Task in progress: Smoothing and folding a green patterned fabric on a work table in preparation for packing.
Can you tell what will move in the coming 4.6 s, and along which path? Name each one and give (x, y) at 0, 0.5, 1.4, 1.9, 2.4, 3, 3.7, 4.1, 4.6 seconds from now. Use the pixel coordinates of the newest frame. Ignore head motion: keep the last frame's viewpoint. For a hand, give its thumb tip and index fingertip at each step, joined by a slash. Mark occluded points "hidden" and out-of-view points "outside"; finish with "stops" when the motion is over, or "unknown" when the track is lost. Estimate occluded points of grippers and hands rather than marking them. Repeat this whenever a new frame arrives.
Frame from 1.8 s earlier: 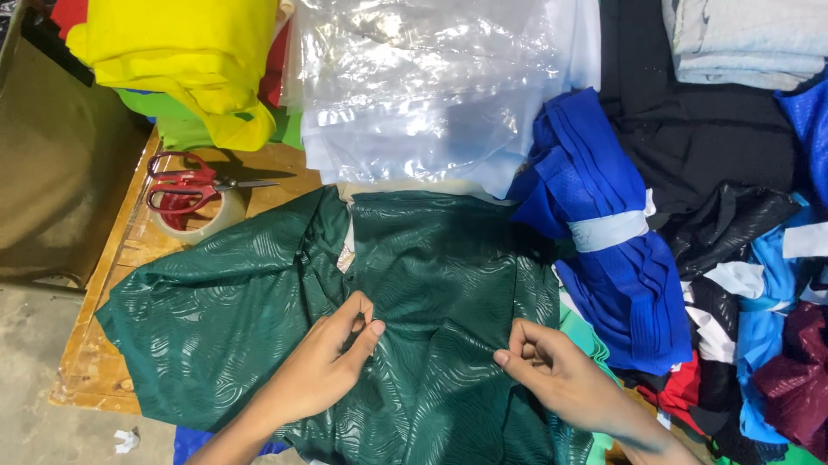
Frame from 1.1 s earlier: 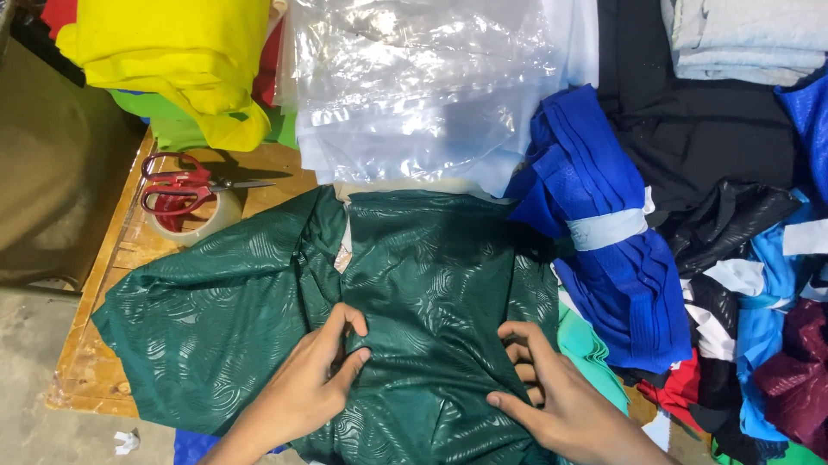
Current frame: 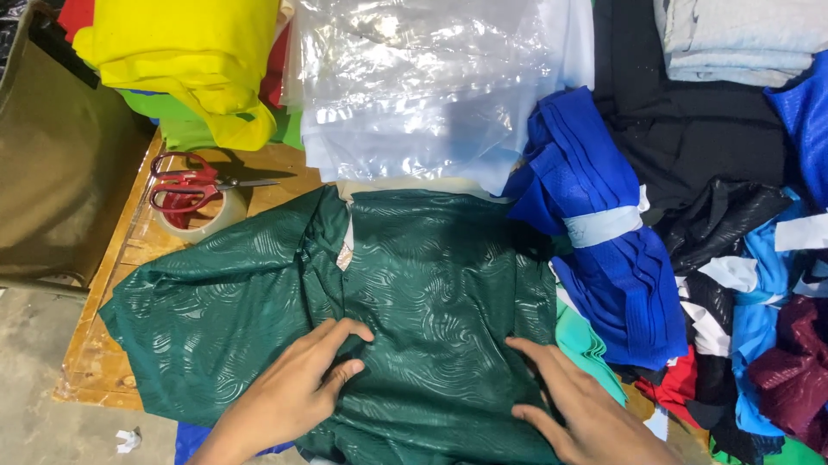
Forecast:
left hand: (361, 360)/(371, 342) (365, 288)/(370, 263) (387, 217)/(393, 208) (414, 275)/(426, 223) (385, 241)/(393, 208) (410, 268)/(424, 234) stops
right hand: (514, 407)/(506, 340) (496, 288)/(501, 259) (507, 236)/(516, 226) (453, 293)/(463, 234) (451, 299)/(465, 231) outside/(362, 401) (358, 448)/(373, 441) (365, 433)/(390, 445) (339, 449)/(353, 436)

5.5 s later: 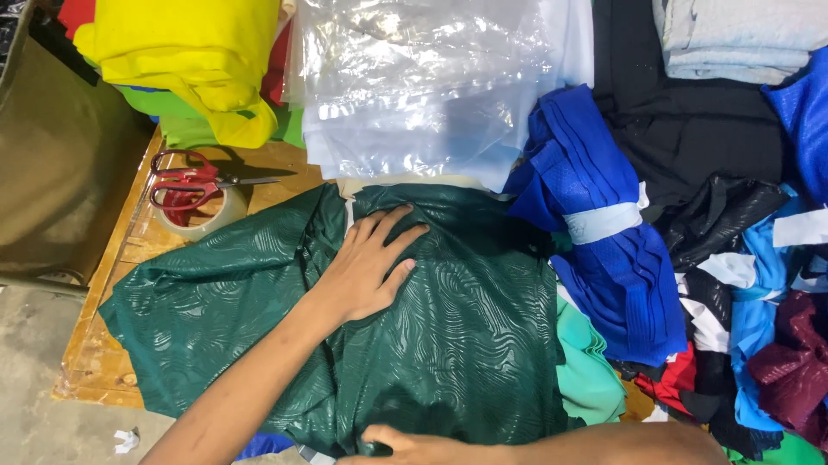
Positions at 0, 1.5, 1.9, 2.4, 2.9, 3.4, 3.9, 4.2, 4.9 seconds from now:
left hand: (411, 261)/(424, 228) (301, 194)/(299, 178) (322, 197)/(316, 190) (359, 228)/(364, 238) (340, 225)/(352, 187) (276, 253)/(270, 170) (231, 241)/(239, 180) (300, 230)/(324, 202) (334, 202)/(344, 197)

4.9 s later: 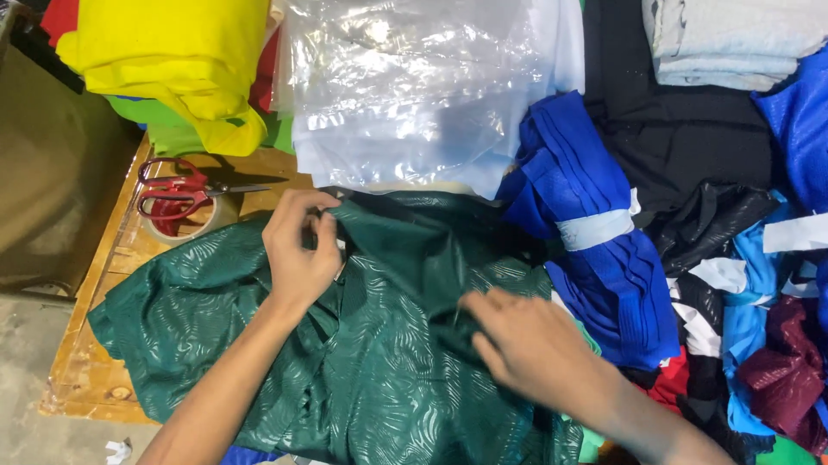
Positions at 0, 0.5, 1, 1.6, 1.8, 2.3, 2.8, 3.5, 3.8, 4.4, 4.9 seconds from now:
left hand: (326, 213)/(336, 208) (332, 258)/(334, 247) (389, 294)/(353, 282) (367, 255)/(359, 232) (366, 260)/(378, 233) (350, 236)/(356, 206) (342, 215)/(363, 204) (365, 278)/(346, 306) (378, 376)/(352, 376) (366, 363)/(350, 386) (364, 399)/(349, 389)
right hand: (477, 341)/(464, 315) (430, 336)/(429, 300) (413, 328)/(428, 237) (479, 256)/(459, 240) (494, 251)/(474, 236) (510, 248)/(499, 223) (530, 247)/(515, 216) (456, 359)/(482, 369) (450, 389)/(460, 381) (496, 386)/(499, 397) (517, 445)/(494, 431)

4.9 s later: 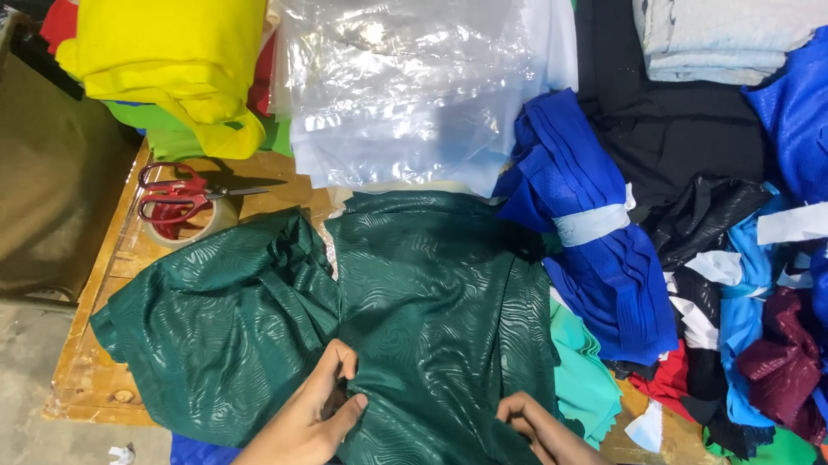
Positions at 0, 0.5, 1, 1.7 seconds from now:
left hand: (364, 394)/(349, 384) (369, 404)/(351, 402) (348, 418)/(347, 405) (407, 275)/(384, 225)
right hand: (516, 438)/(493, 425) (501, 455)/(498, 415) outside/(478, 436) (457, 280)/(478, 234)

